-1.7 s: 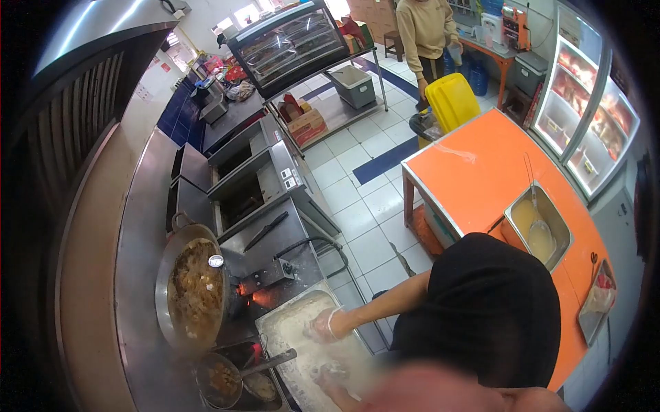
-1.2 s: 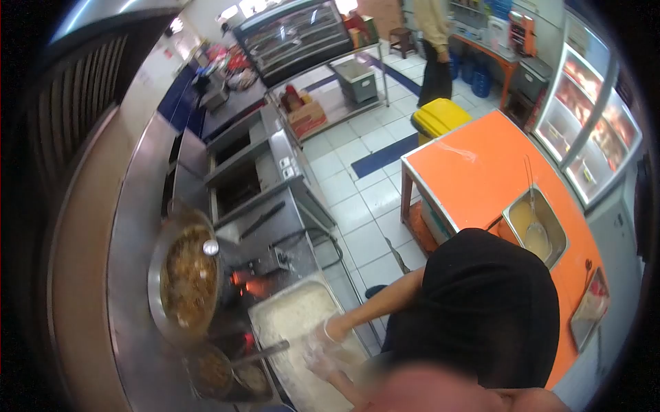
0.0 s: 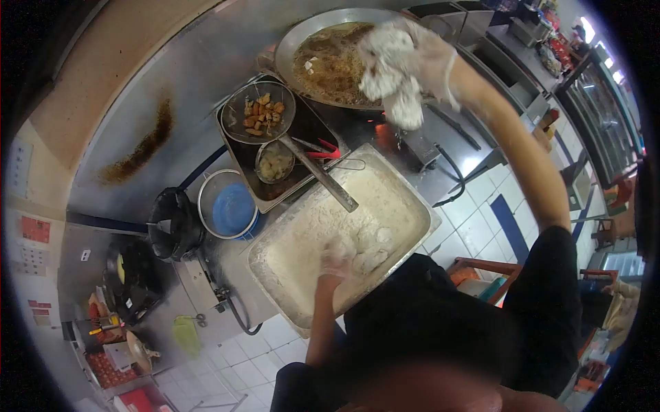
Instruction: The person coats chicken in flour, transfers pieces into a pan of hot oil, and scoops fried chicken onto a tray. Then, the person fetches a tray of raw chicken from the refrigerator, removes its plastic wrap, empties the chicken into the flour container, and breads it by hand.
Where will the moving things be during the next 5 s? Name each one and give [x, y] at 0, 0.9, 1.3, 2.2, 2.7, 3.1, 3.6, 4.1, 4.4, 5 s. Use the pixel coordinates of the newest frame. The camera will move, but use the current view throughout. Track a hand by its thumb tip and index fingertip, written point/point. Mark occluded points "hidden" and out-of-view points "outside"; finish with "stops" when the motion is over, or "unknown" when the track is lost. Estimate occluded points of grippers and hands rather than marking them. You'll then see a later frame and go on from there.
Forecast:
handful of floured chicken pieces: [371, 247] [371, 247] [361, 240] [345, 249] [377, 216] [378, 215] [348, 241] [369, 239] [383, 241] [379, 243]
left hand: [354, 255]/[340, 236] [347, 250]/[341, 244] [359, 250]/[349, 241] [348, 264]/[339, 249] [367, 249]/[354, 233] [375, 255]/[371, 243] [345, 250]/[333, 237] [341, 251]/[337, 239] [345, 258]/[333, 241] [349, 260]/[350, 236]
right hand: [381, 54]/[378, 40] [371, 97]/[370, 88] [371, 235]/[366, 226] [378, 226]/[378, 210] [373, 233]/[376, 223] [376, 219]/[378, 206] [362, 246]/[360, 234] [359, 255]/[365, 245] [371, 255]/[377, 247] [370, 252]/[381, 236]

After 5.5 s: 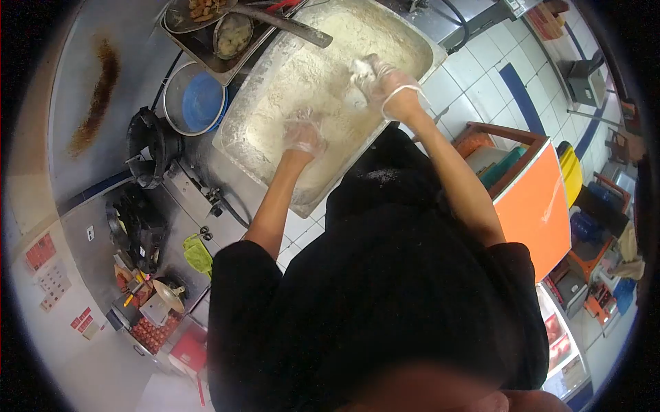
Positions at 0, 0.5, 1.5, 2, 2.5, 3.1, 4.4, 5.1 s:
handful of floured chicken pieces: [362, 80] [376, 55] [364, 56] outside hidden hidden hidden hidden
left hand: [331, 139]/[325, 112] [329, 127]/[326, 113] [319, 110]/[312, 103] [317, 106]/[312, 100] [345, 99]/[326, 92] [333, 99]/[322, 96] [254, 102]/[267, 89] [261, 102]/[270, 87]
right hand: [357, 74]/[367, 60] [389, 31]/[383, 32] [370, 55]/[370, 39] outside unknown

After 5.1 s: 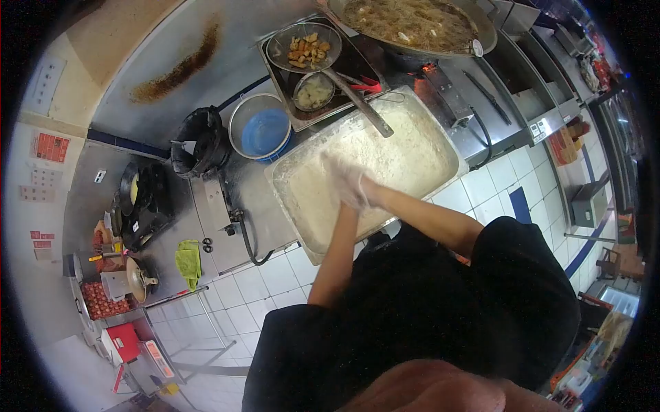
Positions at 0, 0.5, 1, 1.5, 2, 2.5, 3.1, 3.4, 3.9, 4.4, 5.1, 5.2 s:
long-handled mesh skimmer: [326, 70] [326, 70] [326, 82] [354, 44] outside [574, 31] [596, 61] [596, 69] [595, 68] [598, 68] [592, 56] [591, 54]
golden fried chicken bites: [307, 50] [307, 50] [302, 64] [296, 23] outside [559, 12] [596, 57] [598, 67] [593, 63] [592, 62] hidden hidden
left hand: [332, 162]/[338, 154] [341, 187]/[326, 177] [348, 200]/[333, 189] [421, 159]/[414, 151] [570, 120]/[564, 120] [571, 108]/[567, 108] [571, 88]/[566, 89] [574, 87]/[568, 88] [578, 82]/[573, 84] [580, 84]/[575, 86] stops
right hand: [339, 162]/[329, 163] [386, 105]/[374, 120] [383, 133]/[381, 139] [522, 132]/[504, 133] unknown

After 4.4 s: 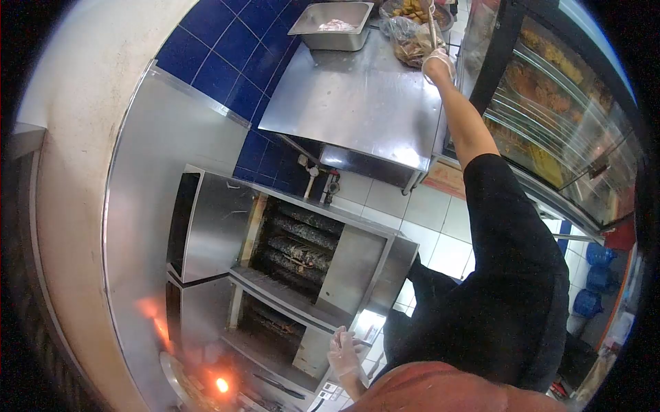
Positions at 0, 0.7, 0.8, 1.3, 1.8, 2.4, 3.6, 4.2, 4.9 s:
long-handled mesh skimmer: [430, 14] [389, 138] [373, 179] [277, 383] outside outside outside outside outside
left hand: [347, 334]/[344, 329] [345, 356]/[342, 349] [333, 374]/[333, 367] outside outside outside outside outside outside
right hand: [431, 60]/[439, 57] [409, 49]/[398, 50] [398, 54]/[389, 55] [312, 374]/[304, 365] outside outside outside outside outside

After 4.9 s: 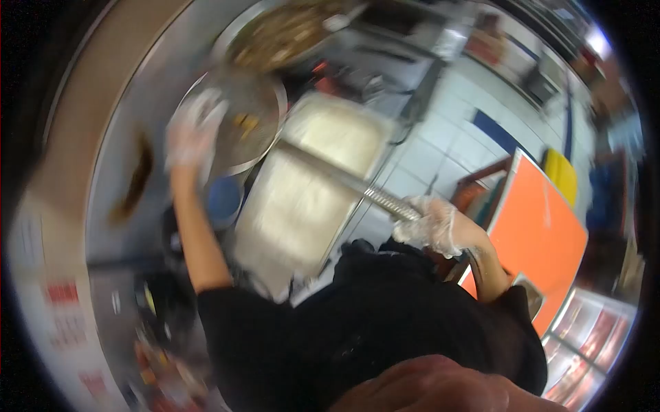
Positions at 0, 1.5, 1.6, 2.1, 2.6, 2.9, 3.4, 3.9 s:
long-handled mesh skimmer: [278, 144] outside outside outside outside outside [292, 2] [232, 125]
left hand: [221, 106]/[214, 95] [436, 14]/[432, 18] [438, 11]/[434, 15] [440, 9]/[439, 13] [481, 50]/[484, 57] [485, 109]/[483, 116] [450, 172]/[445, 177] [408, 276]/[407, 276]
right hand: [396, 229]/[396, 225] outside outside outside outside outside [403, 1]/[391, 4] [313, 133]/[311, 134]

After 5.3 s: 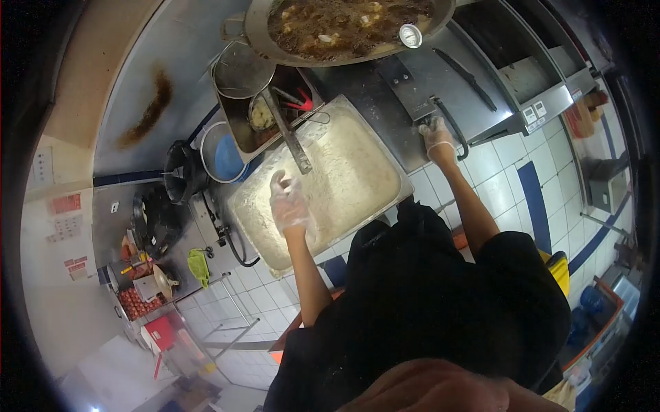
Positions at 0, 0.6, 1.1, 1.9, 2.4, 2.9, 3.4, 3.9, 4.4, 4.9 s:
left hand: [290, 185]/[277, 179] [264, 193]/[259, 190] [347, 155]/[333, 162] [385, 181]/[380, 171] [282, 231]/[282, 231] [284, 243]/[280, 234] [298, 225]/[295, 222] [275, 215]/[284, 205] [273, 214]/[279, 203] [270, 194]/[279, 177]
right hand: [421, 127]/[429, 122] [515, 150]/[522, 143] [532, 131]/[532, 119] [395, 178]/[385, 165] [343, 175]/[344, 171] [323, 157]/[318, 144] [285, 221]/[281, 206] [273, 202]/[271, 203] [272, 213]/[274, 211] [269, 165]/[270, 155]

